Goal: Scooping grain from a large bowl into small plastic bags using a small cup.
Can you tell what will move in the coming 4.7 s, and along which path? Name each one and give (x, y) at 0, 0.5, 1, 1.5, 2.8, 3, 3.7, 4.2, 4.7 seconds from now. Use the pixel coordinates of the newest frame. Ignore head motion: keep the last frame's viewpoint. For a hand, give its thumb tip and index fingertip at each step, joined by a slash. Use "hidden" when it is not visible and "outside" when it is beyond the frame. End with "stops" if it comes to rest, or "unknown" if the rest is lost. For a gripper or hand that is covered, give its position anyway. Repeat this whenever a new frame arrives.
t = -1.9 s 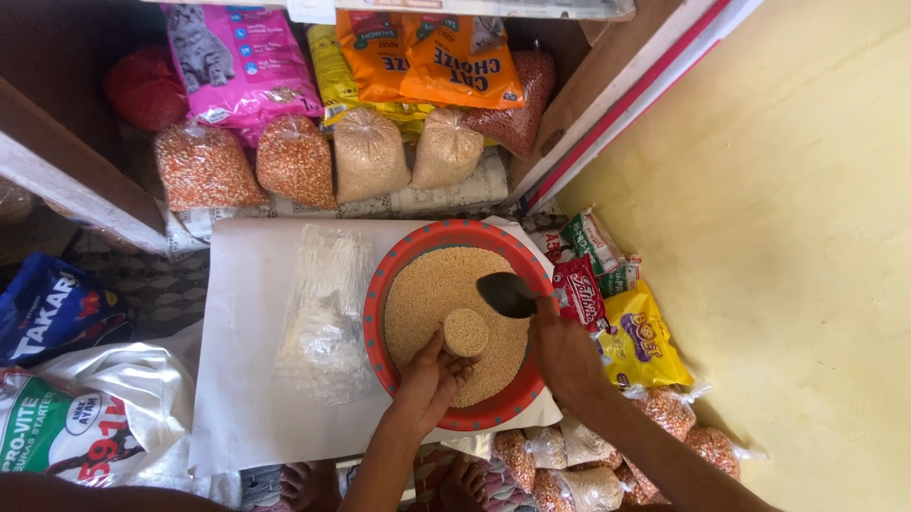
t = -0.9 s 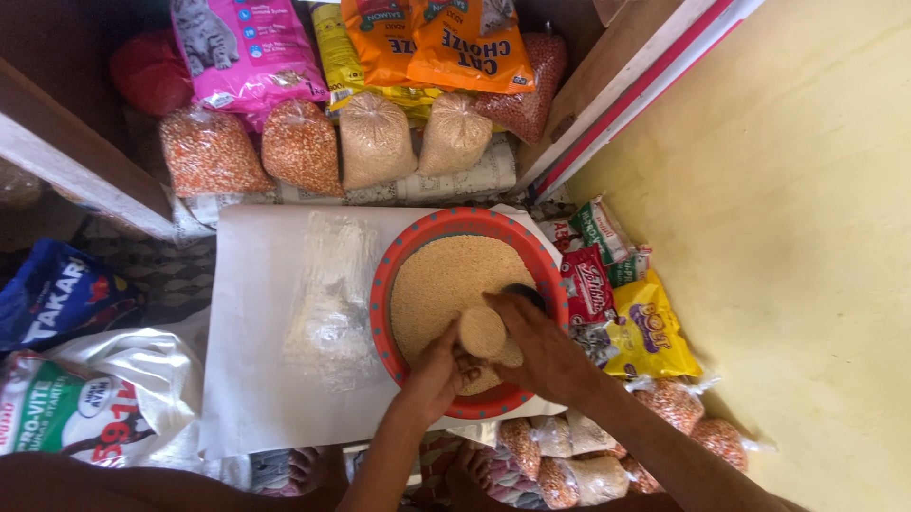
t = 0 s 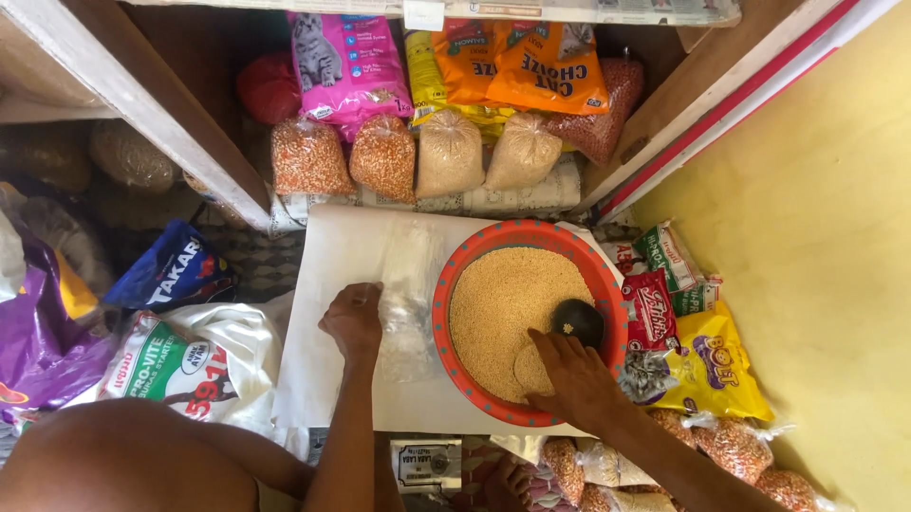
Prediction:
small clear plastic bag: (399, 284) (366, 227) (510, 338) (529, 337) (528, 298) (543, 311) (550, 317) (552, 345) (547, 345)
left hand: (379, 285)/(376, 295) (354, 267)/(350, 262) (478, 353)/(489, 344) (477, 324)/(486, 307) (534, 335)/(543, 331) (548, 348)/(553, 347) (538, 350)/(527, 324) (538, 358)/(545, 342) (538, 349)/(531, 355)
right hand: (533, 396)/(534, 328) (536, 378)/(547, 320) (577, 318)/(568, 267) (573, 333)/(562, 331) (587, 345)/(567, 340) (599, 336)/(586, 328) (584, 342)/(571, 326) (585, 335)/(568, 334) (570, 350)/(567, 339)

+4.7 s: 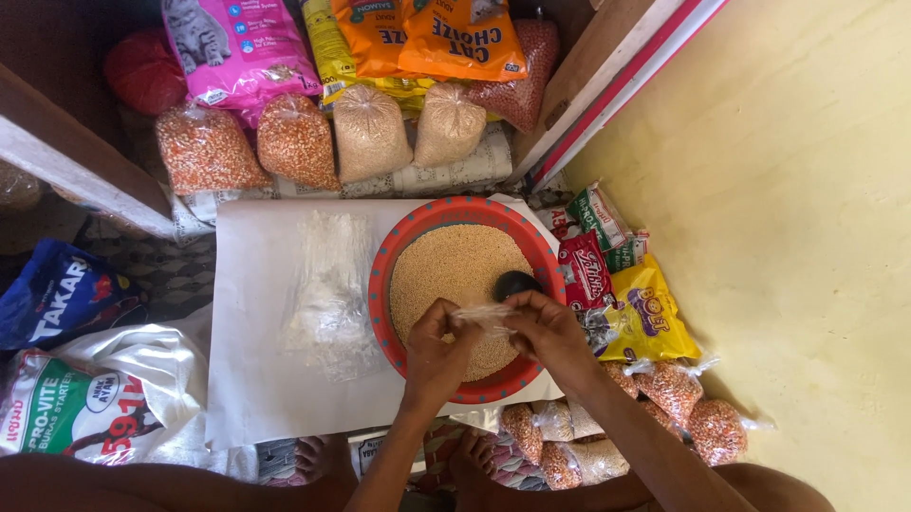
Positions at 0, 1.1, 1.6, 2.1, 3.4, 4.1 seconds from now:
small clear plastic cup: (490, 350) (490, 350) (490, 350) (490, 350) (487, 323) (484, 313)
small clear plastic bag: (484, 319) (482, 298) (489, 294) (487, 299) (476, 309) (472, 319)
left hand: (475, 325)/(469, 332) (470, 323)/(462, 324) (465, 327)/(462, 319) (462, 329)/(463, 328) (484, 332)/(466, 320) (473, 295)/(461, 310)
right hand: (508, 320)/(504, 309) (506, 324)/(509, 314) (511, 323)/(504, 321) (510, 329)/(506, 328) (510, 309)/(502, 303) (505, 300)/(494, 298)

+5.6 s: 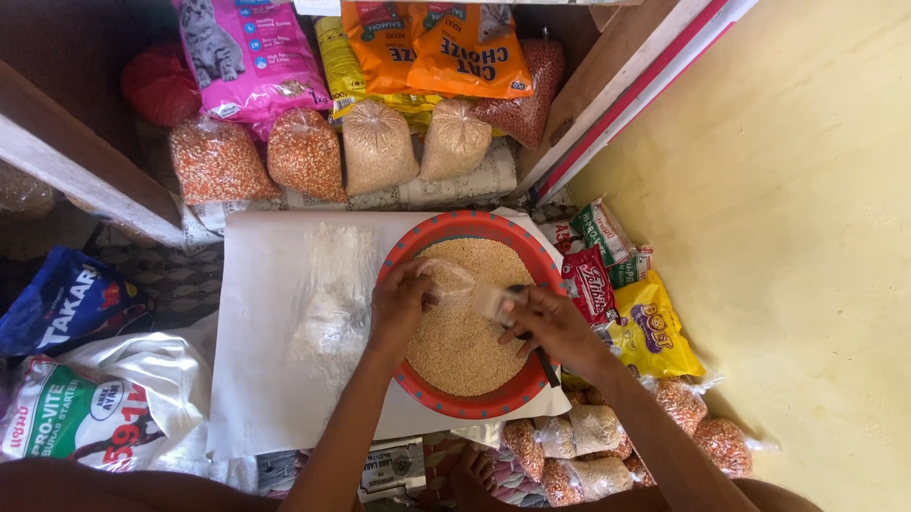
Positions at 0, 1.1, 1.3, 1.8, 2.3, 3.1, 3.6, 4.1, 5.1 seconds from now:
small clear plastic cup: (500, 304) (448, 346) (457, 340) (453, 335) (466, 336) (470, 339) (467, 339) (476, 345) (480, 341)
black ladle: (518, 296) (523, 321) (523, 313) (500, 329) (518, 319) (525, 303) (512, 337) (510, 328) (518, 323)
left hand: (430, 279)/(429, 265) (460, 316)/(457, 325) (458, 316)/(462, 325) (448, 311)/(454, 325) (452, 311)/(463, 326) (451, 314)/(462, 336) (445, 322)/(460, 332) (455, 328)/(467, 341) (454, 335)/(473, 341)
right hand: (509, 303)/(503, 312) (538, 352)/(545, 348) (542, 339)/(561, 319) (528, 352)/(528, 350) (544, 339)/(548, 340) (559, 346)/(556, 310) (540, 355)/(541, 359) (544, 352)/(542, 347) (547, 356)/(554, 328)

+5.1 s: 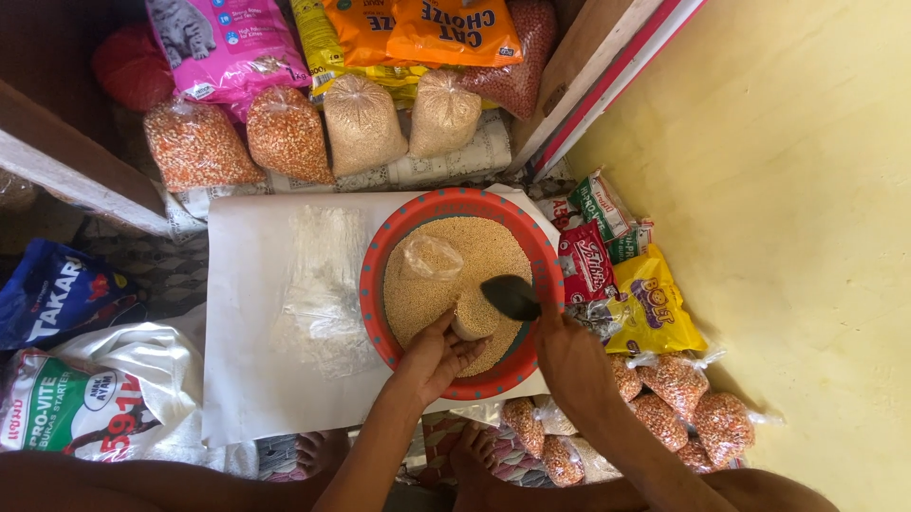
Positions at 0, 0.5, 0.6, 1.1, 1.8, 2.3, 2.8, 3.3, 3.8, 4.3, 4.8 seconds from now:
small clear plastic cup: (475, 316) (479, 321) (480, 319) (478, 316) (472, 325) (473, 316) (475, 317) (475, 318) (495, 315) (480, 315) (462, 300)
black ladle: (511, 296) (505, 296) (520, 288) (515, 288) (486, 308) (507, 299) (522, 287) (500, 294) stops
small clear plastic bag: (431, 257) (431, 257) (431, 257) (431, 257) (431, 257) (431, 257) (431, 257) (431, 257) (427, 258) (446, 263) (443, 281)
left hand: (449, 311)/(469, 317) (455, 308)/(468, 319) (454, 306)/(468, 319) (451, 305)/(466, 317) (453, 314)/(472, 314) (448, 309)/(470, 315) (450, 311)/(471, 317) (450, 295)/(468, 318) (419, 273)/(399, 266) (442, 256)/(445, 244) (446, 278)/(455, 270)
right hand: (543, 328)/(550, 299) (538, 323)/(536, 317) (548, 320)/(551, 312) (541, 319)/(543, 312) (521, 337)/(522, 326) (543, 330)/(542, 319) (550, 315)/(555, 305) (491, 350)/(499, 291) (489, 349)/(493, 288) (477, 353)/(474, 286) (450, 327)/(472, 257)

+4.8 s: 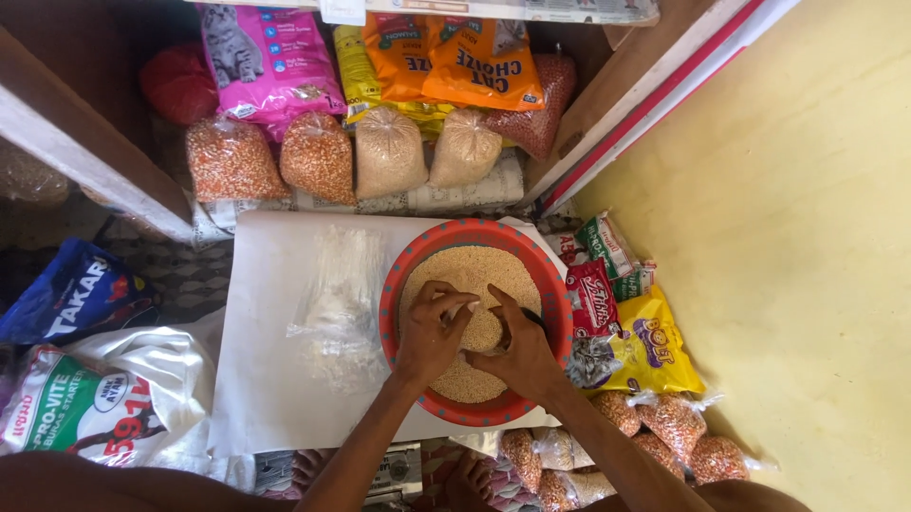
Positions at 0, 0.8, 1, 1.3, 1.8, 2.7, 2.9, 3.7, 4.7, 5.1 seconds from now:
small clear plastic cup: (481, 330) (484, 314) (481, 311) (478, 305) (466, 293) (504, 335) (505, 335) (541, 327) (482, 347) (486, 349)
black ladle: (530, 319) (530, 319) (530, 319) (530, 319) (530, 319) (530, 319) (530, 319) (530, 319) (517, 324) (511, 295)
small clear plastic bag: (464, 310) (465, 299) (462, 295) (458, 295) (446, 284) (434, 287) (428, 285) (440, 292) stops
left hand: (469, 307)/(478, 300) (461, 307)/(464, 302) (459, 299)/(461, 296) (459, 295)/(461, 291) (436, 280)/(442, 277) (432, 268)/(428, 255) (417, 262)/(419, 258) (490, 325)/(518, 355) (466, 313)/(486, 351) (471, 326)/(489, 347)
right hand: (468, 355)/(493, 289) (467, 340)/(487, 288) (467, 338)/(485, 287) (470, 332)/(475, 278) (465, 320)/(455, 254) (493, 359)/(506, 313) (496, 359)/(508, 314) (521, 344)/(551, 318) (530, 345)/(560, 314) (536, 319)/(537, 297)

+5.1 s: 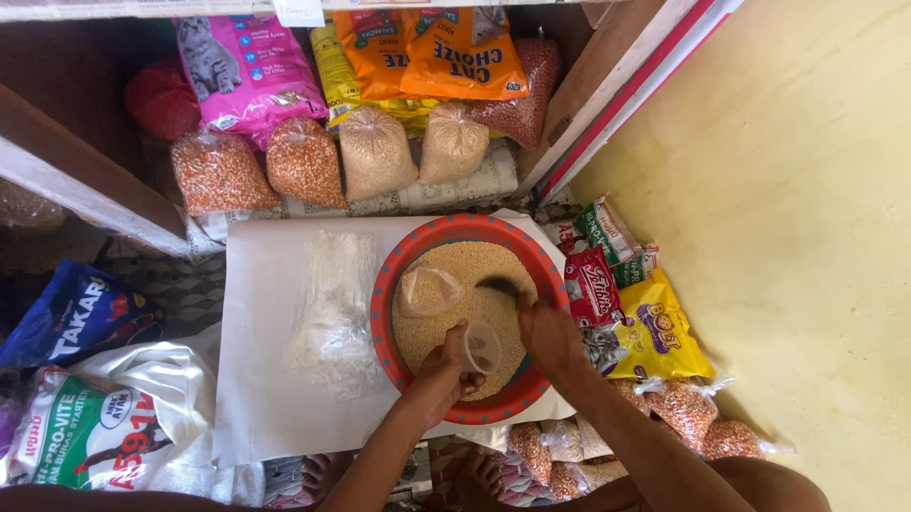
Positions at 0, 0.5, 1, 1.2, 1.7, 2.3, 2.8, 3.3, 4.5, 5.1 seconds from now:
black ladle: (498, 293) (521, 301) (502, 330) (500, 332) (505, 321) (529, 304) (497, 330) (504, 319) (513, 313) (505, 317)
right hand: (532, 313)/(531, 291) (556, 325)/(557, 337) (539, 351)/(545, 340) (539, 353)/(547, 349) (542, 344)/(535, 328) (564, 322)/(560, 330) (538, 348)/(537, 339) (539, 349)/(543, 332) (552, 341)/(554, 319) (539, 343)/(539, 332)

